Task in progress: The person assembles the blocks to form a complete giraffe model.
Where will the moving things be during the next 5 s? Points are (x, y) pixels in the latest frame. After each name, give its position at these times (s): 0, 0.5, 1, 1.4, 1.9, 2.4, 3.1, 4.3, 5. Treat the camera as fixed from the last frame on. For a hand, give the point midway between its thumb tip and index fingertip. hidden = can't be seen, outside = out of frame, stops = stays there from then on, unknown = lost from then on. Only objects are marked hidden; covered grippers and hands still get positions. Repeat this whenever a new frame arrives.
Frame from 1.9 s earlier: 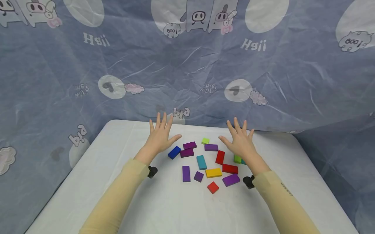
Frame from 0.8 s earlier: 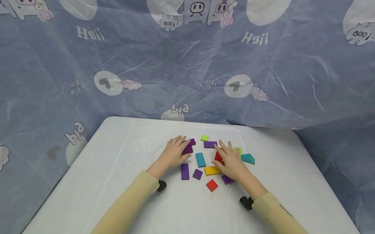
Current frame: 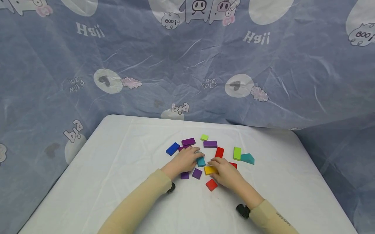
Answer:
teal rectangular block: (200, 161) (200, 160) (197, 159) (196, 161) (198, 166) (199, 171) (198, 173) (199, 176) (200, 179)
yellow rectangular block: (212, 170) (212, 170) (212, 170) (211, 170) (213, 170) (214, 171) (213, 173) (215, 176) (216, 180)
left hand: (205, 158) (204, 160) (201, 159) (200, 161) (202, 166) (202, 173) (202, 175) (203, 178) (204, 181)
right hand: (213, 170) (214, 171) (214, 171) (214, 172) (216, 172) (217, 173) (217, 174) (218, 179) (219, 182)

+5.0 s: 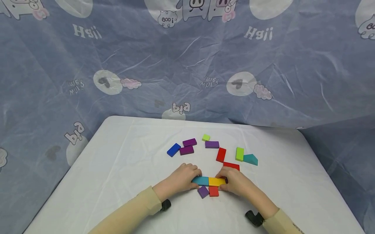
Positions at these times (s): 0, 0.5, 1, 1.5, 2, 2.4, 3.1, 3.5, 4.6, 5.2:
dark magenta rectangular block: (186, 150) (186, 150) (188, 151) (193, 154) (201, 168) (201, 171) (202, 173) stops
left hand: (205, 183) (204, 174) (191, 152) (196, 156) (204, 170) (205, 171) (206, 179) stops
right hand: (220, 184) (220, 184) (221, 185) (221, 185) (221, 185) (221, 184) (222, 184) (221, 184) (237, 168) (236, 170)

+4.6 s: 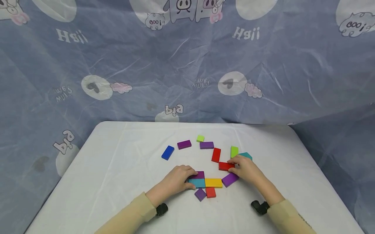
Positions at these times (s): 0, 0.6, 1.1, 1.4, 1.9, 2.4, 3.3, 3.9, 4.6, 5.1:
red rectangular block: (226, 167) (225, 167) (213, 171) (213, 172) (212, 174) stops
violet rectangular block: (181, 179) (181, 179) (181, 179) (181, 179) (181, 179) (181, 179) (181, 179) (181, 179) (179, 177) (183, 198)
left hand: (201, 181) (201, 181) (201, 181) (201, 181) (201, 181) (202, 181) (201, 181) (199, 176) (185, 177) (189, 198)
right hand: (232, 167) (230, 169) (219, 172) (218, 175) (217, 180) stops

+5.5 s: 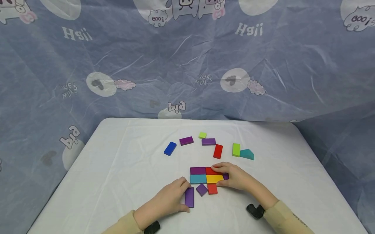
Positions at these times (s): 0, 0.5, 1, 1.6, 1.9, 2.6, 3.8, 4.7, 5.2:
purple square block: (202, 190) (202, 190) (202, 190) (202, 190) (202, 190) (202, 190) (204, 190) (191, 213) (192, 211)
left hand: (195, 201) (197, 198) (198, 190) (197, 177) (198, 177) (199, 177) (210, 191) (197, 217) (197, 215)

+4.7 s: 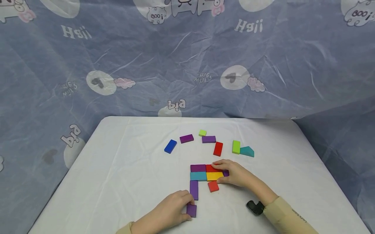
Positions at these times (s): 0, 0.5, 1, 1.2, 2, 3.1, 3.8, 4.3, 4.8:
bright purple rectangular block: (226, 173) (226, 173) (226, 173) (226, 173) (226, 173) (232, 174) (235, 182) (227, 191) (224, 192)
left hand: (197, 214) (197, 212) (197, 207) (198, 207) (200, 176) stops
right hand: (218, 174) (218, 174) (218, 174) (218, 174) (218, 174) (237, 172) (238, 186) (231, 194) (228, 195)

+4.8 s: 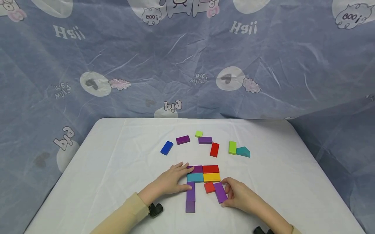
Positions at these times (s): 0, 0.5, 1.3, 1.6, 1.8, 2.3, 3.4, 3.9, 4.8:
red square block: (210, 187) (210, 187) (210, 187) (210, 187) (209, 187) (208, 190) (223, 208) stops
right hand: (225, 196) (224, 194) (219, 189) (212, 190) (212, 190) (210, 191) (226, 212) (226, 209) (219, 173)

